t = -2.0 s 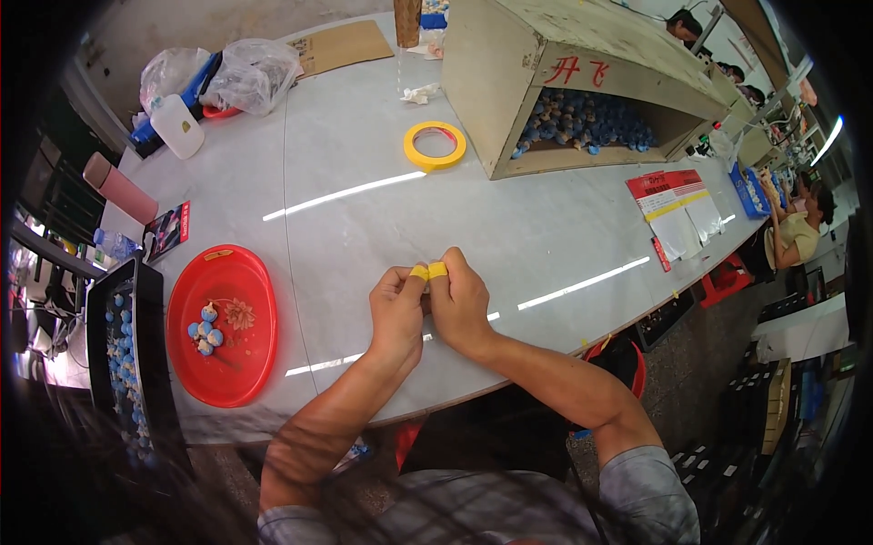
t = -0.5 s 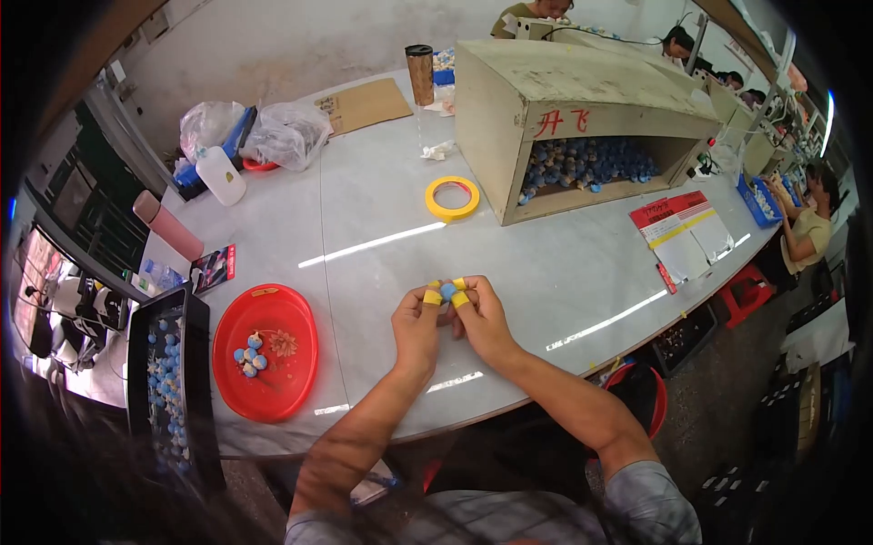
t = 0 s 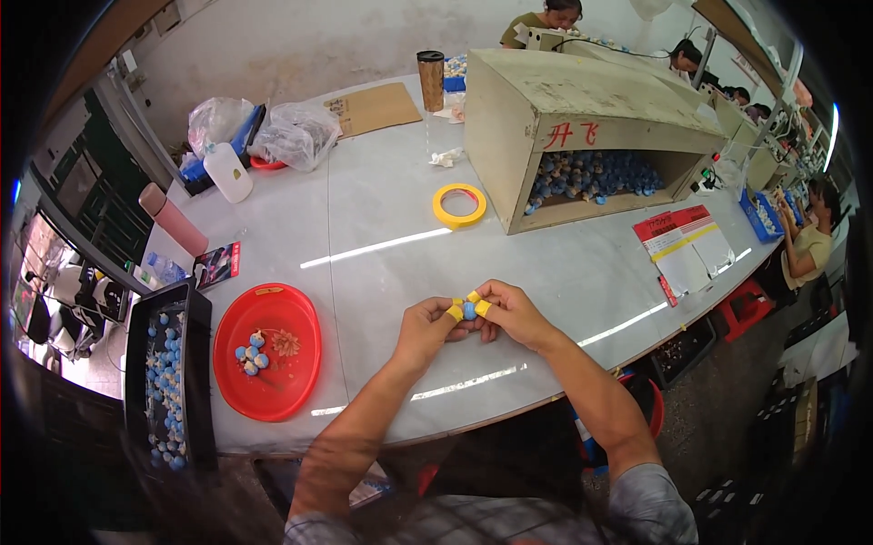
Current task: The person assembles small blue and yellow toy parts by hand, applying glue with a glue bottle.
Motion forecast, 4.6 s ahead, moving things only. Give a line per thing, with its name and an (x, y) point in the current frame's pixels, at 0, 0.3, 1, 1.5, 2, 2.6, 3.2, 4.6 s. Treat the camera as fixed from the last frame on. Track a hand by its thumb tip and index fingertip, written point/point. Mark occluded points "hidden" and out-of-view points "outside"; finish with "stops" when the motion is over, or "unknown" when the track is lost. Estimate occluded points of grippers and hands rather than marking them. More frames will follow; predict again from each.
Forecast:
left hand: (461, 307)/(464, 304) (462, 313)/(465, 307) (468, 323)/(468, 318) (464, 322)/(466, 316) (466, 328)/(466, 318) stops
right hand: (478, 304)/(472, 302) (480, 307)/(475, 305) (483, 323)/(479, 319) stops

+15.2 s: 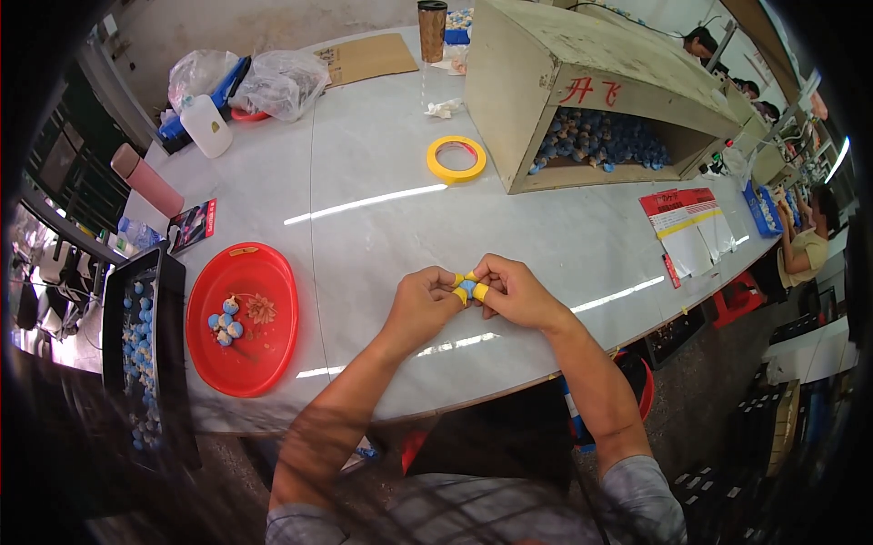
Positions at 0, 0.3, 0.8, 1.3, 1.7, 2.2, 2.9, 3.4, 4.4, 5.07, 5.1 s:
blue round-headed toy figure: (469, 286) (469, 286) (468, 286) (469, 283) (470, 279) (473, 284) (469, 291) (465, 286) hidden (270, 270) (270, 270)

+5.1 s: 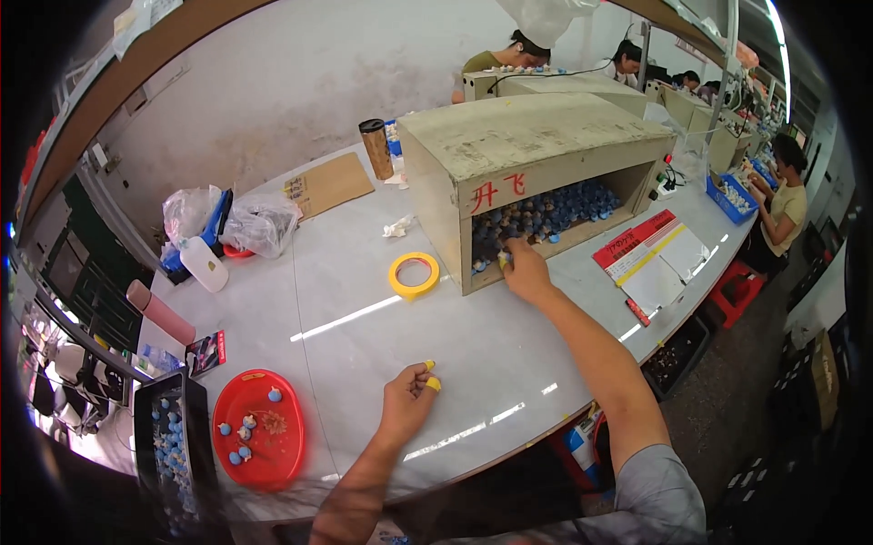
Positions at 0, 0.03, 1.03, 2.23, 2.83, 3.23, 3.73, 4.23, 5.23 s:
blue and white toy body: hidden hidden (443, 388) (462, 393) (463, 401) (458, 396) stops
small translucent glue bottle: hidden hidden hidden (506, 384) (496, 401) (490, 408) (485, 419) stops
left hand: (437, 382)/(435, 367) (435, 380)/(433, 364) (451, 393)/(448, 381) (461, 398)/(463, 383) (461, 408)/(464, 394) (457, 403)/(458, 390) stops
right hand: (514, 260)/(508, 235) (511, 267)/(508, 244) (654, 329)/(681, 324) (492, 386)/(491, 370) (487, 399)/(488, 388) (480, 404)/(485, 394) (475, 413)/(478, 401) stops

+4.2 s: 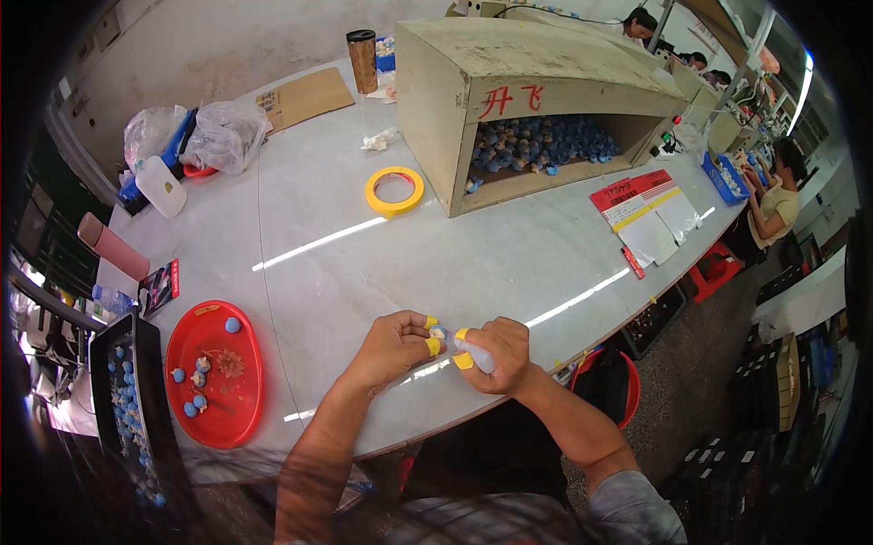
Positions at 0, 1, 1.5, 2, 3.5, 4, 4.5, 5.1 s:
blue and white toy body: (438, 335) (436, 333) (439, 335) (435, 335) (422, 322) (422, 324) (422, 316) (417, 295)
small translucent glue bottle: (477, 356) (478, 359) (477, 352) (482, 355) (617, 280) hidden hidden hidden
left hand: (439, 345)/(438, 328) (438, 340)/(435, 326) (437, 342)/(437, 327) (436, 339)/(436, 326) (420, 331)/(423, 312) (422, 330)/(421, 312) (422, 325)/(420, 308) (417, 300)/(409, 289)
right hand: (463, 351)/(470, 338) (463, 355)/(470, 341) (462, 349)/(468, 337) (466, 351)/(473, 338) (609, 288)/(621, 278) (540, 266)/(541, 256) (497, 193)/(486, 175) (436, 298)/(431, 278)

